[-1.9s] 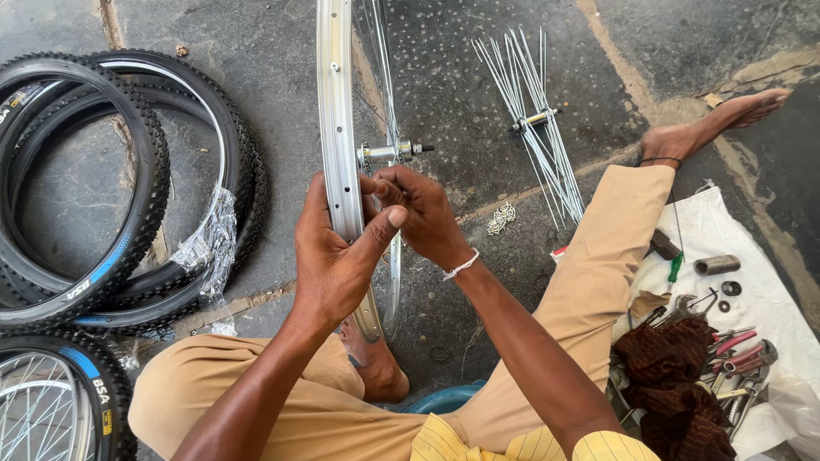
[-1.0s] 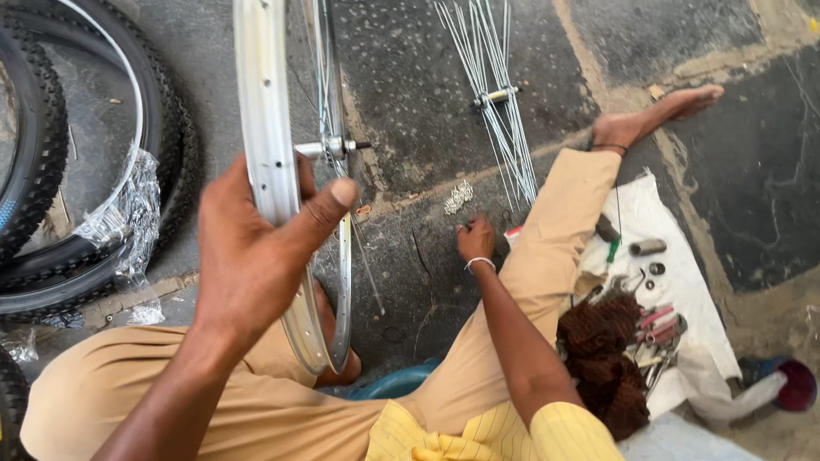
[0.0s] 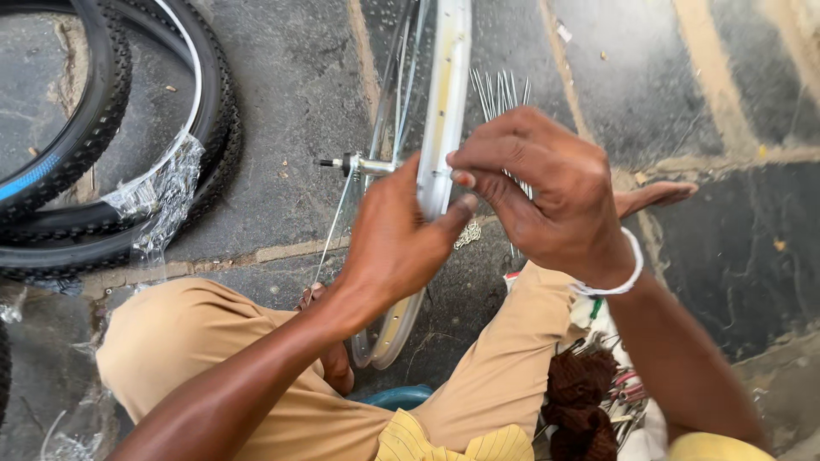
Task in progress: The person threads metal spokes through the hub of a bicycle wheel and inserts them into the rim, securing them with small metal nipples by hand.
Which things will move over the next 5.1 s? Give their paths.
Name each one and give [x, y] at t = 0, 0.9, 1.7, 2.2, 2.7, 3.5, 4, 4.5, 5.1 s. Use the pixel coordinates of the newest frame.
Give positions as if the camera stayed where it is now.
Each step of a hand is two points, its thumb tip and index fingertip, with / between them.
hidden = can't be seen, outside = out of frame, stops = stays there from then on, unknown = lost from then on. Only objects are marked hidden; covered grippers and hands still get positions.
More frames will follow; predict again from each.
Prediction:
silver bicycle wheel with hub and spokes: [413, 166] [398, 170] [414, 173] [412, 178] [386, 135] [411, 162] [391, 157] stops
small metal spoke nipple: hidden hidden hidden hidden hidden [461, 172] [434, 175] hidden hidden
left hand: [471, 203]/[453, 173] [470, 209]/[458, 173] [477, 210]/[464, 166] [467, 217]/[428, 151] [384, 211]/[374, 167] [450, 227]/[441, 185] [463, 216]/[441, 160] [450, 210]/[444, 176] [449, 210]/[438, 179]
right hand: [469, 171]/[462, 156] [457, 186]/[501, 166] [442, 187]/[441, 138] [498, 144]/[501, 148] [445, 265]/[456, 262] [475, 180]/[468, 163] [442, 180]/[436, 149] [436, 184]/[440, 174] [434, 184]/[441, 173]

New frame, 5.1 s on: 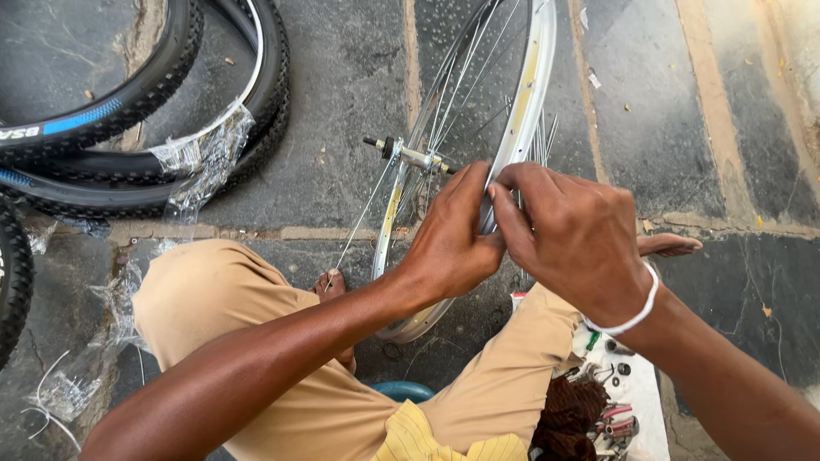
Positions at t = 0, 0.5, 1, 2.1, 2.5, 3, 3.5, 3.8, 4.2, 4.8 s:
silver bicycle wheel with hub and spokes: [459, 159] [457, 163] [463, 156] [453, 154] [445, 144] [400, 146] [441, 145] [433, 146] [440, 152] [450, 154]
left hand: [503, 221]/[498, 189] [455, 183]/[446, 154] [405, 177]/[395, 148] [400, 172]/[388, 138] [374, 174]/[362, 135] [362, 169]/[343, 144] [341, 55]/[352, 96] [389, 6]/[414, 28] [402, 282]/[396, 239] [445, 238]/[419, 190]
right hand: [498, 193]/[507, 183] [438, 183]/[414, 174] [420, 202]/[395, 169] [384, 170]/[345, 151] [473, 126]/[453, 113] [438, 61]/[439, 69] [457, 66]/[455, 63] [458, 73]/[454, 67] [483, 66]/[481, 36] [427, 230]/[408, 212]

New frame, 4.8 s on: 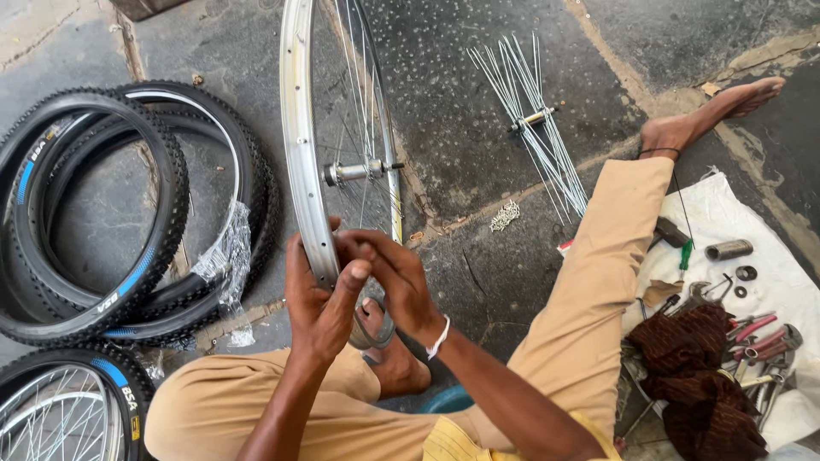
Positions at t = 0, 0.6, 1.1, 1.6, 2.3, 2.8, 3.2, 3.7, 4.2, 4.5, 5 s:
silver bicycle wheel with hub and spokes: [346, 172] [342, 165] [332, 165] [341, 163] [367, 172] [318, 178] [312, 172] [322, 187] [328, 190] [316, 193] [307, 205]
small metal spoke nipple: hidden hidden hidden hidden hidden hidden hidden hidden hidden [405, 163] [342, 229]
left hand: [366, 259]/[333, 221] [359, 249]/[332, 225] [351, 249]/[324, 225] [362, 248]/[333, 216] [396, 263]/[373, 221] [348, 240]/[313, 229] [358, 244]/[336, 240] [374, 244]/[353, 241] [389, 246]/[362, 218] [391, 242]/[366, 215] [391, 245]/[360, 209]
right hand: [364, 252]/[347, 240] [403, 196]/[399, 193] [376, 201]/[385, 200] [395, 196]/[382, 205] [374, 223]/[358, 204] [500, 234]/[510, 227] [487, 237]/[486, 220] [498, 246]/[500, 233] [494, 192]/[484, 196] [411, 158]/[403, 147] [348, 228]/[329, 188]

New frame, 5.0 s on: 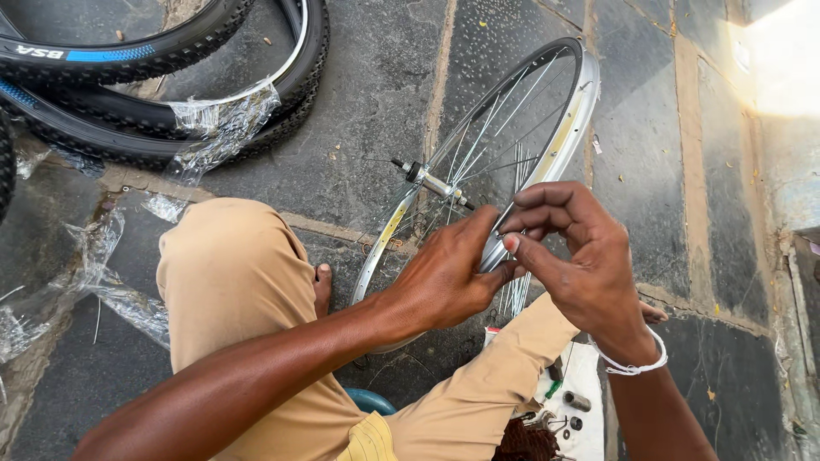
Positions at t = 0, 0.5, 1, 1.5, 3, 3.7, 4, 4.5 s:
silver bicycle wheel with hub and spokes: [464, 190] [473, 194] [473, 195] [492, 193] [500, 178] [486, 200] [495, 197] [484, 198]
small metal spoke nipple: hidden hidden hidden hidden hidden hidden [542, 240] [506, 252]
left hand: [520, 273]/[507, 228] [499, 267]/[499, 237] [474, 213]/[465, 185] [446, 207]/[440, 176] [456, 242]/[449, 210] [495, 275]/[479, 244] [508, 268]/[485, 244] [515, 272]/[505, 245]
right hand: [511, 239]/[520, 201] [500, 249]/[508, 237] [454, 226]/[432, 205] [421, 208]/[391, 205] [458, 296]/[458, 296] [457, 286]/[456, 292] [547, 247]/[545, 237] [512, 255]/[522, 219]

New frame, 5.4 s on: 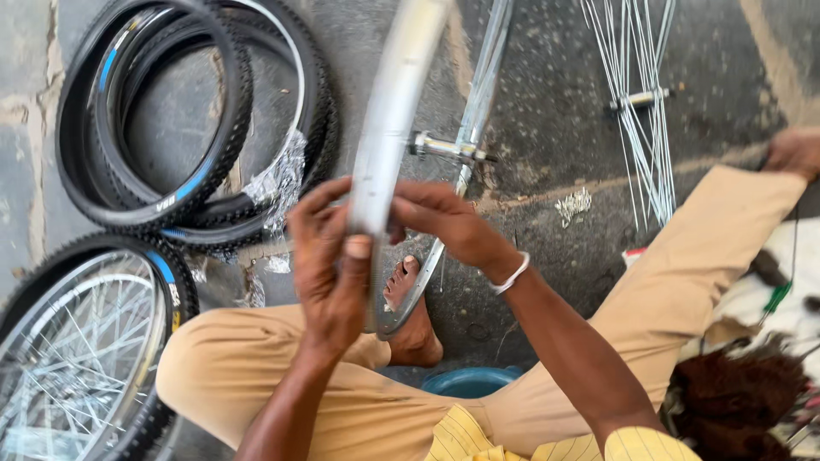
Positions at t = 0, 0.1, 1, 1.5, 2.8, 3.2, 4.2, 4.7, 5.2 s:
silver bicycle wheel with hub and spokes: [425, 146] [436, 134] [444, 126] [445, 125] [473, 119] [473, 119] [472, 118] [471, 107] [470, 99]
left hand: [365, 239]/[371, 198] [355, 239]/[361, 196] [346, 227]/[342, 192] [345, 225]/[344, 184] [470, 244]/[429, 198] [474, 256]/[434, 189] [475, 266]/[427, 190] [479, 281]/[432, 220] [480, 274]/[431, 212]
right hand: [395, 227]/[364, 198] [383, 248]/[361, 207] [358, 218]/[339, 221] [356, 228]/[336, 215] [484, 186]/[472, 199] [492, 177]/[503, 171] [449, 201]/[457, 178] [378, 148]/[370, 136] [447, 162]/[451, 151]

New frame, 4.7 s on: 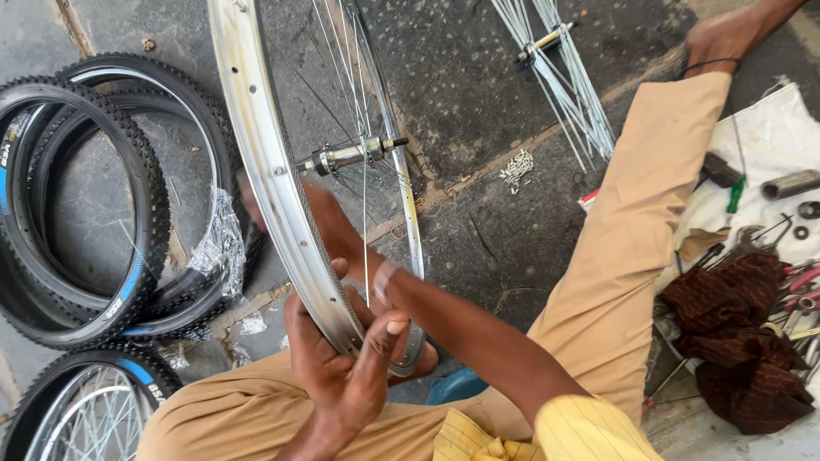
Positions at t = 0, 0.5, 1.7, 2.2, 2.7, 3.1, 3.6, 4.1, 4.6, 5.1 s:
silver bicycle wheel with hub and spokes: [331, 156] [326, 150] [345, 171] [342, 180] [288, 181] [289, 187] [293, 211] [259, 250] [290, 215] [315, 182]
left hand: [395, 321]/[334, 275] [391, 316]/[330, 267] [382, 303]/[322, 253] [398, 320]/[352, 244] [330, 298]/[265, 274] [351, 300]/[323, 285] [372, 299]/[339, 283] [348, 317]/[314, 281] [292, 292]/[328, 286] [244, 298]/[260, 240]
right hand: [281, 210]/[274, 199] [364, 196]/[365, 184] [397, 208]/[407, 191] [384, 238]/[373, 218] [517, 196]/[528, 184] [524, 194]/[528, 183] [427, 196]/[412, 191] [292, 332]/[232, 301] [323, 263]/[309, 260] [300, 272]/[272, 269]

